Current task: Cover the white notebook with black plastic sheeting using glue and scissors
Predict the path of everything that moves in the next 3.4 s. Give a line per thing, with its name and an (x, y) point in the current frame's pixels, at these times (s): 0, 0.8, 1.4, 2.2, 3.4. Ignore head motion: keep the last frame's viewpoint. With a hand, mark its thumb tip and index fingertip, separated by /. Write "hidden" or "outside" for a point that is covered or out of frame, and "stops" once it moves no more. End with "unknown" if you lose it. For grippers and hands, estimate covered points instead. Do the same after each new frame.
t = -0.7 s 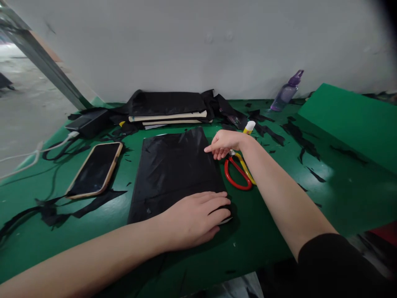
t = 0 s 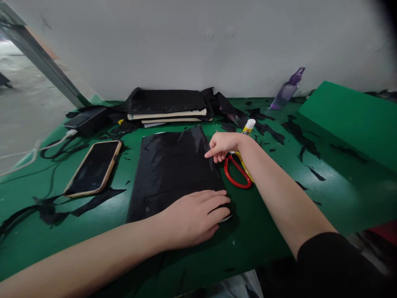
right hand: (205, 158)/(214, 158) (203, 151)/(211, 155) (203, 144)/(213, 148) (203, 136)/(210, 141) (201, 136)/(205, 134)

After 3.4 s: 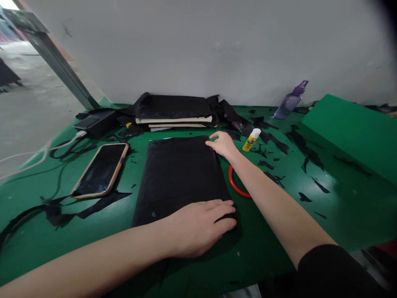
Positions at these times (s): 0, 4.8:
right hand: (207, 142)/(210, 140) (191, 150)/(201, 136)

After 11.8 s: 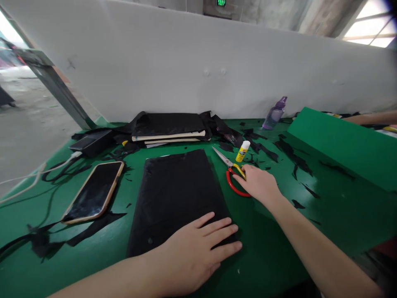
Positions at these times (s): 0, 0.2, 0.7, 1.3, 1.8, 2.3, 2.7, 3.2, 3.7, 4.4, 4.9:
scissors with red and yellow handles: (234, 171) (237, 169) (241, 166) (244, 167) stops
right hand: (238, 174)/(244, 174) (240, 173)/(247, 174) (244, 169)/(251, 168) (216, 209)/(208, 176) (218, 210)/(209, 177) (218, 204)/(212, 192) (219, 204)/(214, 192) (223, 227)/(214, 206) (230, 261)/(204, 211) (227, 256)/(203, 208) (225, 243)/(203, 201)

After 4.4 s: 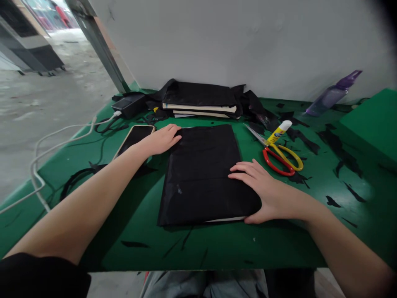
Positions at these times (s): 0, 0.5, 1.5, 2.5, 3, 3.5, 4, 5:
left hand: (181, 136)/(182, 129) (179, 133)/(180, 123) (222, 181)/(231, 167) (242, 220)/(252, 195) (246, 230)/(253, 196) (242, 208)/(252, 189) (242, 198)/(253, 183) (218, 140)/(220, 145)
right hand: (249, 224)/(229, 179) (248, 214)/(230, 173) (245, 187)/(235, 170) (239, 197)/(239, 157) (249, 167)/(246, 149) (251, 166)/(245, 149) (268, 153)/(249, 144) (211, 167)/(227, 123)

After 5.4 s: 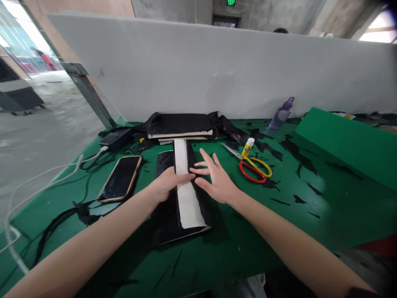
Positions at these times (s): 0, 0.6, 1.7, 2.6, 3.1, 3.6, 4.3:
notebook wrapped in black plastic sheeting: (182, 190) (182, 188) (204, 191) (203, 189) (189, 189) (172, 187) (168, 186)
left hand: (196, 176)/(195, 173) (193, 178)/(192, 173) (184, 170)/(188, 172) (195, 183)/(197, 170) (180, 174)/(181, 168) (144, 171)/(145, 164) (135, 169)/(135, 163)
right hand: (193, 182)/(200, 149) (214, 163)/(210, 150) (224, 158)/(221, 157) (208, 171)/(214, 155) (192, 172)/(204, 155) (176, 170)/(190, 154) (193, 173)/(199, 161)

